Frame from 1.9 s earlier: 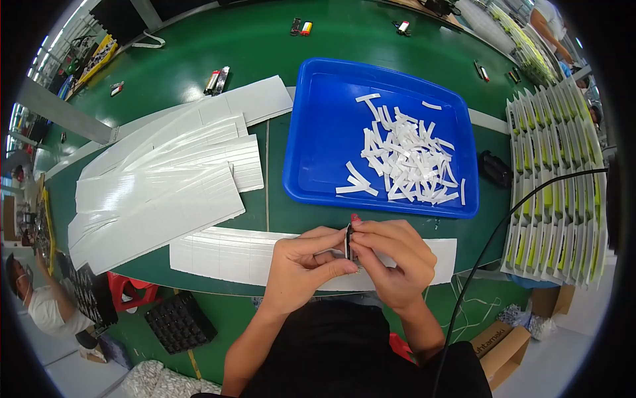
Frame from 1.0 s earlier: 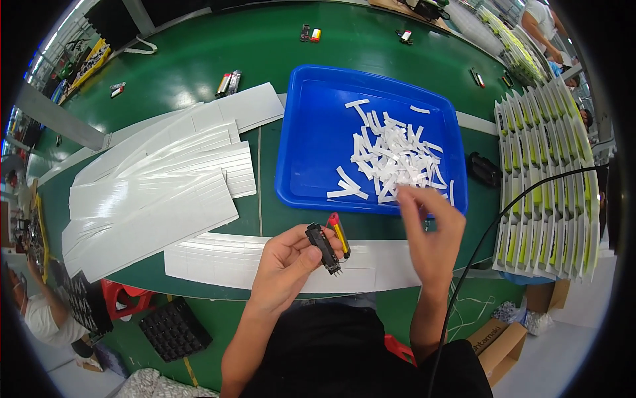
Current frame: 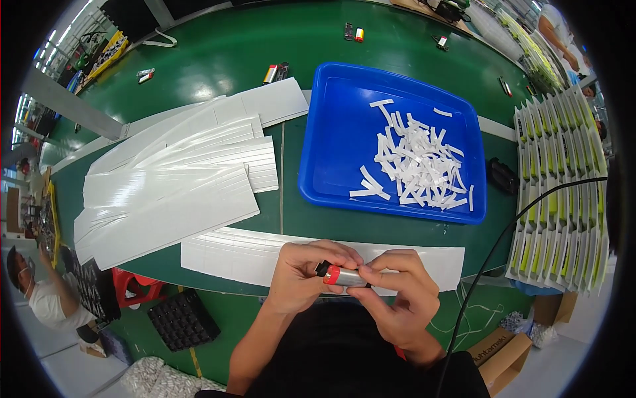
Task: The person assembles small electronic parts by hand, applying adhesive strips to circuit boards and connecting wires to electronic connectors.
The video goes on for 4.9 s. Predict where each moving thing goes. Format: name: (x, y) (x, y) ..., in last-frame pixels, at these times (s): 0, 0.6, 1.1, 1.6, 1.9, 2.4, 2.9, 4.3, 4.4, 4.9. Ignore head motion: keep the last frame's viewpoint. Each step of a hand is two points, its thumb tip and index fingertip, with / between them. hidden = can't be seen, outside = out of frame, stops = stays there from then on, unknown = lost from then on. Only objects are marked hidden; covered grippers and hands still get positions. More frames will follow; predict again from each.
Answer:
black circuit board with red-tipped battery: (341, 276) (327, 283) (336, 252) (444, 140) (476, 47) (507, 93) stops
black circuit board with red-tipped battery: (354, 33) (354, 33) (354, 33) (354, 33) (354, 33) (399, 28) (430, 45) (352, 302) (352, 302) (352, 236)
blue plastic tray of paper scraps: (394, 144) (394, 144) (394, 144) (394, 144) (394, 144) (394, 144) (409, 150) (387, 164) stops
left hand: (346, 295)/(348, 261) (328, 308)/(324, 272) (327, 265)/(334, 237) (355, 270)/(341, 216) (360, 275)/(364, 247) (358, 274)/(364, 250) (338, 222)/(358, 199) (345, 265)/(372, 258) (353, 270)/(376, 258) (348, 256)/(346, 223)
right hand: (352, 292)/(364, 268) (342, 298)/(350, 277) (346, 277)/(353, 250) (432, 161)/(433, 154) (451, 61)/(464, 58) (390, 52)/(396, 44) (421, 56)/(425, 55) (379, 295)/(373, 295) (377, 299)/(375, 300) (353, 275)/(364, 253)

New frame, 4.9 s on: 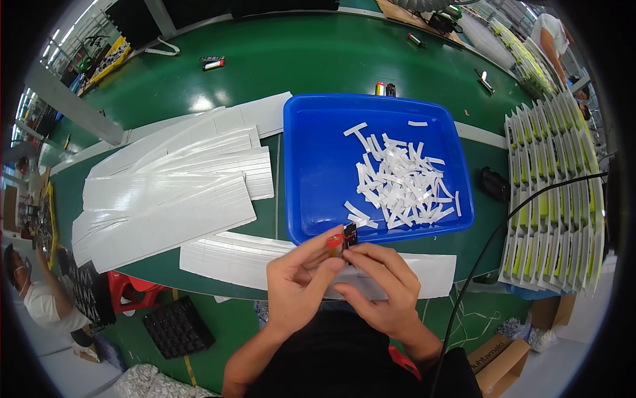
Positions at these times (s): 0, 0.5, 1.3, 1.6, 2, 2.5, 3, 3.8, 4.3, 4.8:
black circuit board with red-tipped battery: (343, 241) (345, 266) (356, 263) (354, 265) (357, 268) (356, 270) (356, 270) (358, 274) stops
small white adhesive strip: hidden hidden hidden hidden (386, 279) (359, 280) (357, 280) (358, 279) (359, 274) (359, 282)
left hand: (339, 260)/(337, 229) (329, 271)/(334, 232) (349, 270)/(356, 243) (348, 269)/(355, 244) (350, 271)/(361, 244) (350, 274)/(360, 246) (351, 277)/(359, 245) (356, 291)/(366, 250) (355, 284)/(366, 256) (354, 287)/(361, 256)
right hand: (345, 279)/(355, 257) (352, 281)/(350, 250) (365, 291)/(366, 273) (369, 290)/(374, 277) (392, 280)/(396, 265) (365, 274)/(366, 259) (363, 274)/(363, 258) (364, 270)/(363, 260) (365, 268)/(369, 249) (365, 278)/(366, 264)

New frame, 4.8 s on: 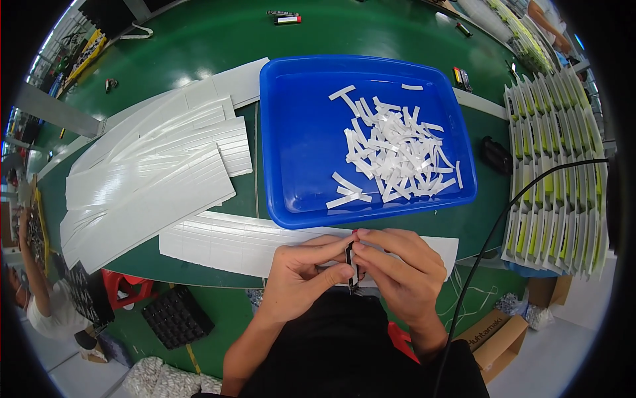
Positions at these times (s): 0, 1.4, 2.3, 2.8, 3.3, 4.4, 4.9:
black circuit board with red-tipped battery: (353, 262) (368, 266) (354, 266) (352, 266) (351, 276) (299, 331) (313, 313)
left hand: (349, 270)/(356, 235) (356, 274)/(362, 241) (344, 262)/(348, 226) (341, 266)/(349, 230) (335, 279)/(338, 238) (323, 308)/(305, 284) (304, 307)/(300, 270)
right hand: (361, 260)/(361, 245) (367, 255)/(376, 250) (432, 184)/(434, 175) (432, 201)/(436, 187) (368, 279)/(363, 256) (332, 313)/(336, 284) (326, 317)/(345, 267)

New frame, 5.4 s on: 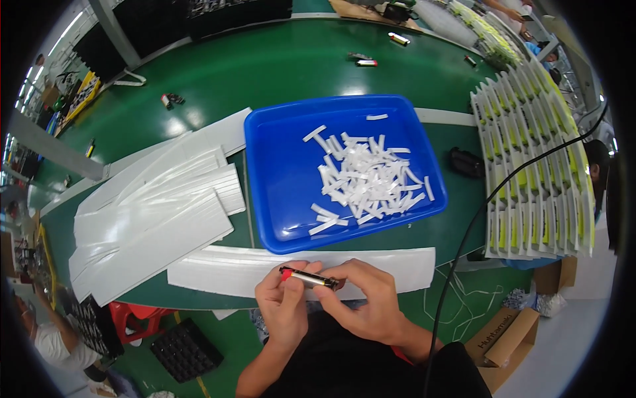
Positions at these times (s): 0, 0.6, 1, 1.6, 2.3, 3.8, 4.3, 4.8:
black circuit board with red-tipped battery: (310, 279) (404, 56) stops
black circuit board with red-tipped battery: (364, 60) (364, 60) (372, 51) (324, 260) (336, 298) (325, 271) stops
left hand: (292, 280)/(301, 260) (348, 297)/(361, 280) (341, 287)/(353, 273) (316, 258)/(333, 252) (322, 308)/(334, 285) (315, 276)/(328, 259) (316, 276)/(328, 257) (324, 288)/(333, 263)
right hand: (321, 289)/(323, 274) (414, 72)/(419, 67) (384, 66)/(389, 67) (359, 241)/(343, 230) (365, 291)/(346, 296) (339, 272)/(335, 255) (330, 271)/(324, 255) (329, 270)/(322, 257)

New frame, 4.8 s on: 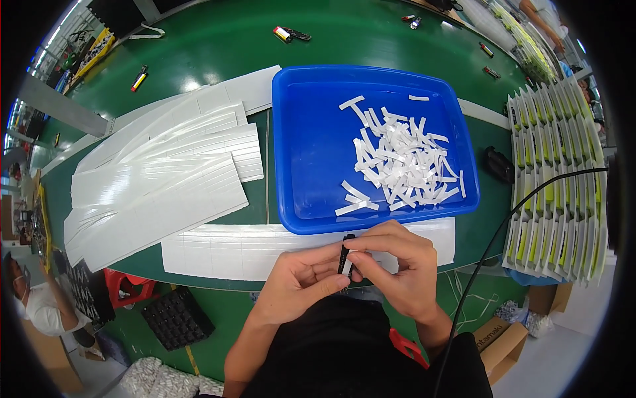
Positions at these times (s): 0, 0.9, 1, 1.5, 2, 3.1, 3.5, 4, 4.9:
black circuit board with red-tipped battery: (347, 259) (350, 261) (349, 263) (346, 257) (347, 262) (346, 265) (347, 265) (348, 265) (360, 236)
left hand: (346, 278)/(359, 250) (349, 278)/(361, 258) (346, 277)/(358, 258) (343, 274)/(352, 241) (343, 277)/(351, 246) (342, 282)/(349, 251) (341, 284)/(348, 254) (343, 284)/(351, 253) (356, 261)/(363, 223)
right hand: (355, 259)/(351, 243) (355, 253)/(352, 233) (355, 257)/(351, 235) (354, 261)/(355, 239) (354, 266)/(357, 249) (348, 272)/(351, 255) (351, 269)/(359, 253) (356, 263)/(361, 252) (393, 253)/(403, 248)

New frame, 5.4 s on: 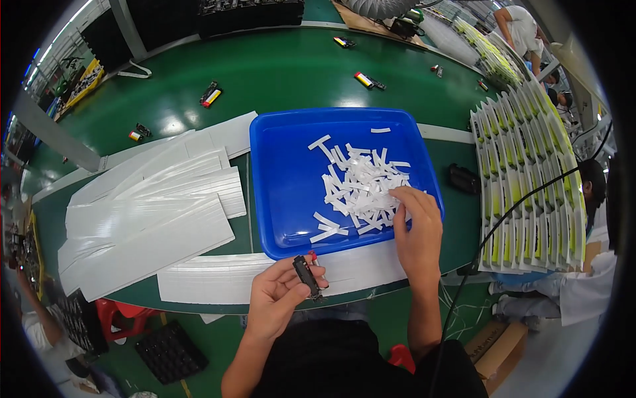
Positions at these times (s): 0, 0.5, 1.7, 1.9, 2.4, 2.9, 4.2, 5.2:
black circuit board with red-tipped battery: (308, 276) (310, 279) (326, 278) (327, 279) (315, 288) (303, 297) (305, 277) (360, 72)
black circuit board with red-tipped battery: (211, 95) (211, 95) (211, 95) (211, 95) (211, 95) (211, 95) (211, 95) (315, 88)
left hand: (307, 287)/(309, 255) (309, 291)/(311, 258) (316, 293)/(316, 261) (317, 295)/(315, 265) (308, 291)/(307, 266) (298, 300)/(289, 280) (294, 283)/(294, 263) (341, 293)/(346, 279)
right hand: (402, 206)/(399, 195) (404, 209)/(397, 195) (349, 284)/(339, 266) (341, 290)/(341, 265) (327, 302)/(330, 281) (318, 310)/(316, 290) (320, 289)/(323, 271) (311, 90)/(329, 82)

